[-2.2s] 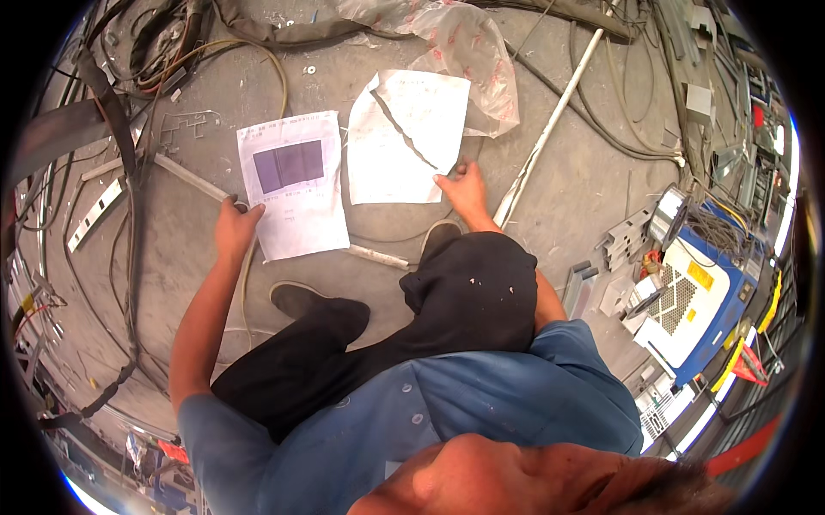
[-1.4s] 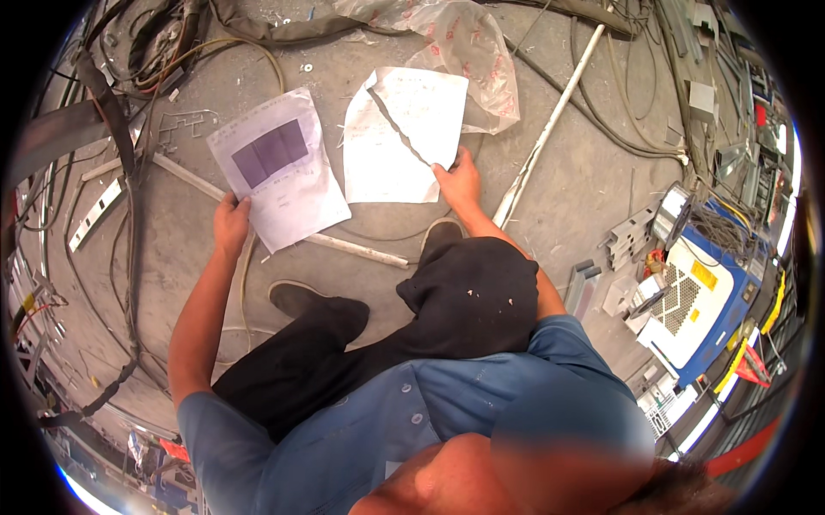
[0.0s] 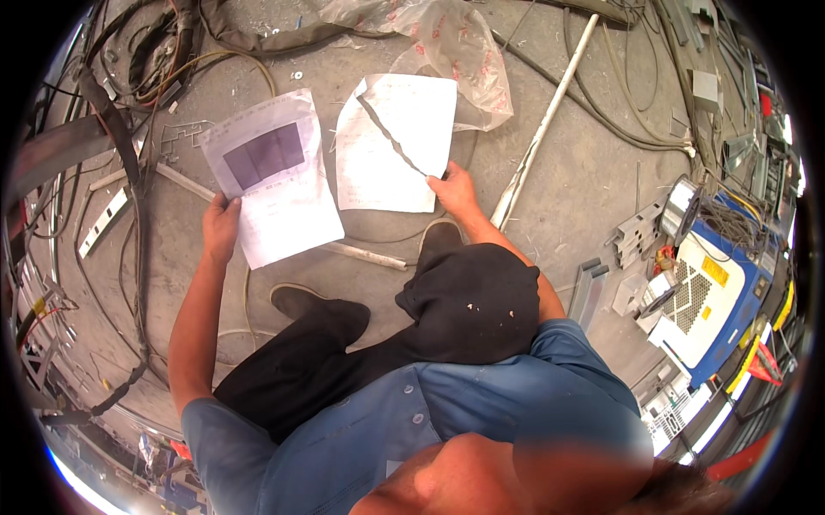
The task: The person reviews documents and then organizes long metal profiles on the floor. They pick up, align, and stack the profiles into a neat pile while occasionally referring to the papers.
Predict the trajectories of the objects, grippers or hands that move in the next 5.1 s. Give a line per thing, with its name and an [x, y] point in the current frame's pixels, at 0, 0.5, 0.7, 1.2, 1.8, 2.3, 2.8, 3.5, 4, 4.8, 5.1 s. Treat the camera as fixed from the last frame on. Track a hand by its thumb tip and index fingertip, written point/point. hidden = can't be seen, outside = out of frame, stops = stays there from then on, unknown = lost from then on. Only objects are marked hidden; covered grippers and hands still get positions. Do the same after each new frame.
paper sheet with purple picture: [273, 180] [275, 184] [276, 187] [279, 189] [283, 193] [284, 195] [282, 188] [475, 335] hidden hidden hidden
torn white paper sheet: [394, 142] [395, 144] [394, 145] [394, 146] [394, 146] [392, 146] [391, 143] [721, 269] [794, 303] [746, 257] [741, 213]
left hand: [237, 200]/[240, 188] [240, 203]/[241, 191] [240, 205]/[241, 195] [243, 207]/[245, 196] [246, 210]/[249, 198] [249, 211]/[250, 200] [245, 204]/[247, 195] [318, 403]/[338, 342] unknown
right hand: [429, 177]/[435, 167] [428, 178]/[431, 167] [428, 179]/[431, 170] [428, 180]/[431, 171] [426, 180]/[431, 172] [426, 180]/[430, 171] [426, 178]/[427, 175] [724, 336]/[704, 313] [780, 368]/[772, 343] [747, 281]/[737, 275] [744, 220]/[737, 218]

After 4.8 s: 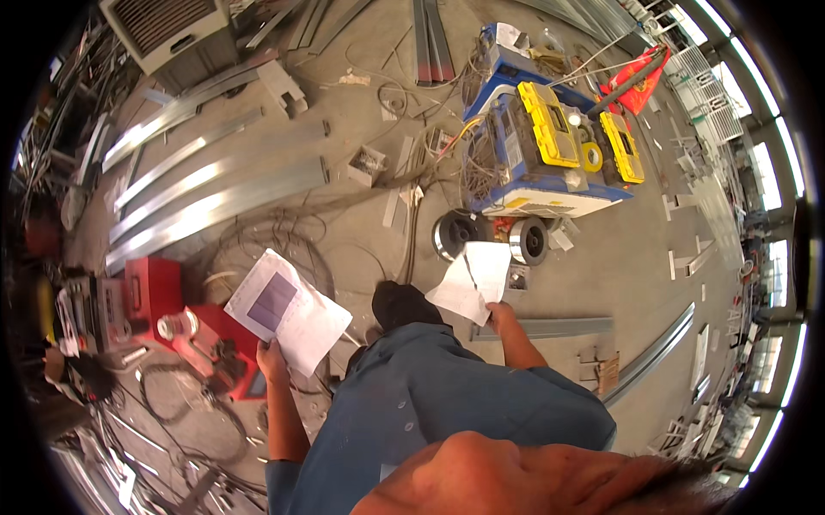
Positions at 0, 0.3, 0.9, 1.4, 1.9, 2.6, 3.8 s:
paper sheet with purple picture: [287, 313] [249, 245] [261, 155] [284, 25] outside outside outside
torn white paper sheet: [472, 281] [450, 245] [419, 94] [428, 69] [429, 22] outside outside
left hand: [272, 330]/[274, 328] [231, 266]/[231, 262] [245, 160]/[243, 163] [280, 19]/[278, 21] outside outside outside
right hand: [483, 296]/[482, 292] [454, 250]/[454, 250] [418, 93]/[422, 96] [427, 71]/[431, 76] [427, 18]/[429, 22] outside outside

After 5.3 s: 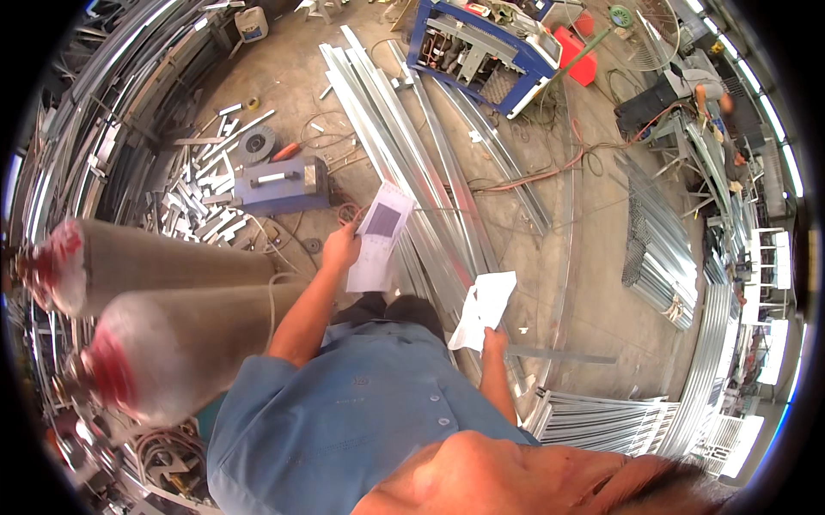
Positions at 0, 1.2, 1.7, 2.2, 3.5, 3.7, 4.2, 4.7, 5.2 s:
paper sheet with purple picture: [379, 237] [251, 127] [233, 59] [269, 1] outside [318, 0] outside stops
torn white paper sheet: [483, 309] [392, 54] [363, 36] [343, 13] [325, 7] [326, 7] [325, 7] [325, 7] hidden
left hand: [353, 239]/[352, 233] [230, 136]/[228, 140] [215, 62]/[215, 65] [254, 1]/[254, 2] outside outside outside [271, 17]/[267, 21] [267, 20]/[272, 21]
right hand: [483, 329]/[486, 325] [391, 53]/[394, 57] [360, 32]/[364, 36] [341, 10]/[345, 13] [320, 8]/[321, 13] [320, 8]/[322, 12] [308, 11]/[311, 15] [263, 18]/[273, 27] [259, 33]/[269, 44]

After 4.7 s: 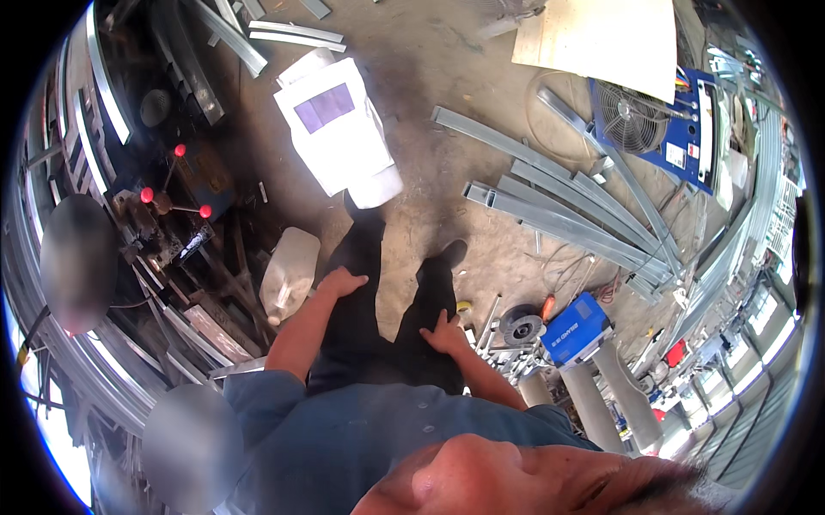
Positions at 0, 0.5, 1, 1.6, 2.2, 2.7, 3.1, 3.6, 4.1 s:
long galvanized metal profile: [561, 232] [561, 232] [527, 215] [551, 208] [553, 235] [505, 224] [528, 230] [564, 221] [575, 242]
left hand: [365, 280]/[341, 270] [398, 304]/[387, 283] [491, 221]/[507, 202] [492, 221]/[504, 204] [482, 254]/[492, 232] [503, 247]/[499, 233] [488, 251]/[498, 238] [435, 206]/[461, 175] [403, 181]/[422, 149]
right hand: [421, 330]/[448, 307] [455, 338]/[477, 319] [488, 274]/[493, 268] [540, 230]/[532, 220] [535, 252]/[529, 239] [539, 245]/[530, 236] [546, 249]/[538, 238] [591, 248]/[591, 226] [549, 231]/[547, 210]

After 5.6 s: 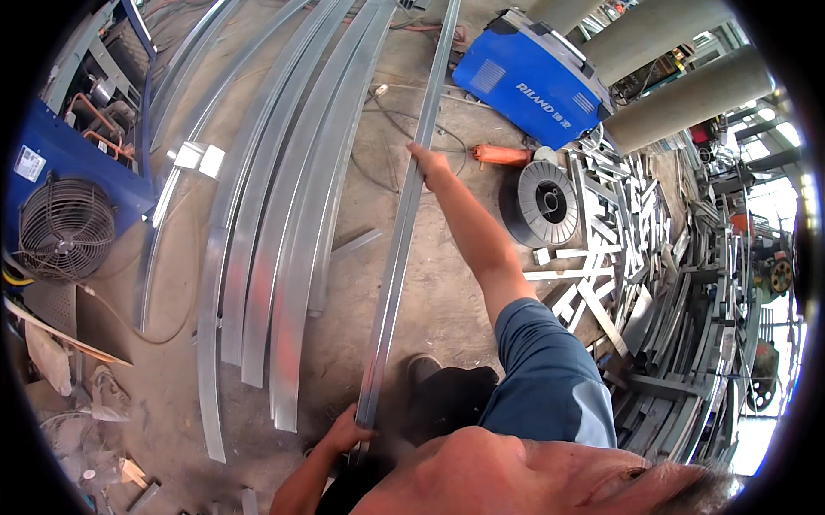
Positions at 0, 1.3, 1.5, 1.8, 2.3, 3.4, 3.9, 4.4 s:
long galvanized metal profile: [411, 193] [393, 204] [418, 220] stops
long galvanized metal profile: [313, 187] [313, 187] [314, 169] [302, 171] [271, 190] [264, 262] [330, 204] [395, 193]
left hand: [377, 432]/[363, 411] [300, 396]/[268, 377] [293, 394]/[270, 379] [282, 399]/[265, 387] [275, 453]/[267, 435] outside [291, 475]/[271, 461] [358, 422]/[342, 413]
right hand: [408, 150]/[416, 155] [377, 224]/[387, 195] [349, 251]/[362, 217] [319, 271]/[336, 240] [293, 213]/[288, 216] outside [366, 129]/[358, 132] [414, 146]/[419, 133]

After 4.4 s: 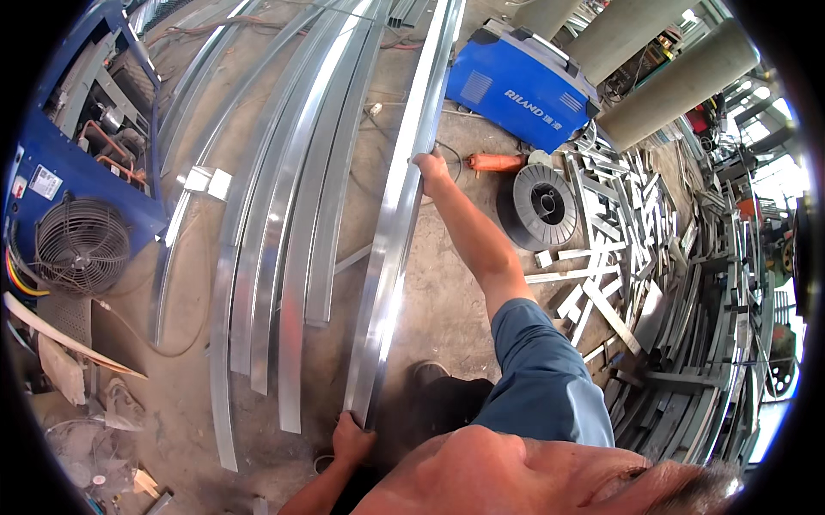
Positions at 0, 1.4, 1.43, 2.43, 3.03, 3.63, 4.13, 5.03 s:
long galvanized metal profile: [410, 225] [371, 231] [370, 233] [365, 268] [338, 388] hidden hidden [305, 436]
long galvanized metal profile: [400, 206] [397, 231] [396, 232] [391, 256] [362, 378] hidden hidden [323, 441]
left hand: [369, 429]/[353, 420] [371, 412]/[352, 383] [372, 412]/[351, 383] [393, 379]/[367, 349] [393, 432]/[387, 407] [354, 420]/[346, 399] [352, 419]/[345, 401] [362, 481]/[360, 473]
right hand: [412, 159]/[417, 146] [402, 194]/[409, 183] [399, 199]/[406, 189] [393, 298]/[386, 305] [374, 303]/[383, 306] [193, 478]/[195, 452] outside [167, 484]/[172, 477]

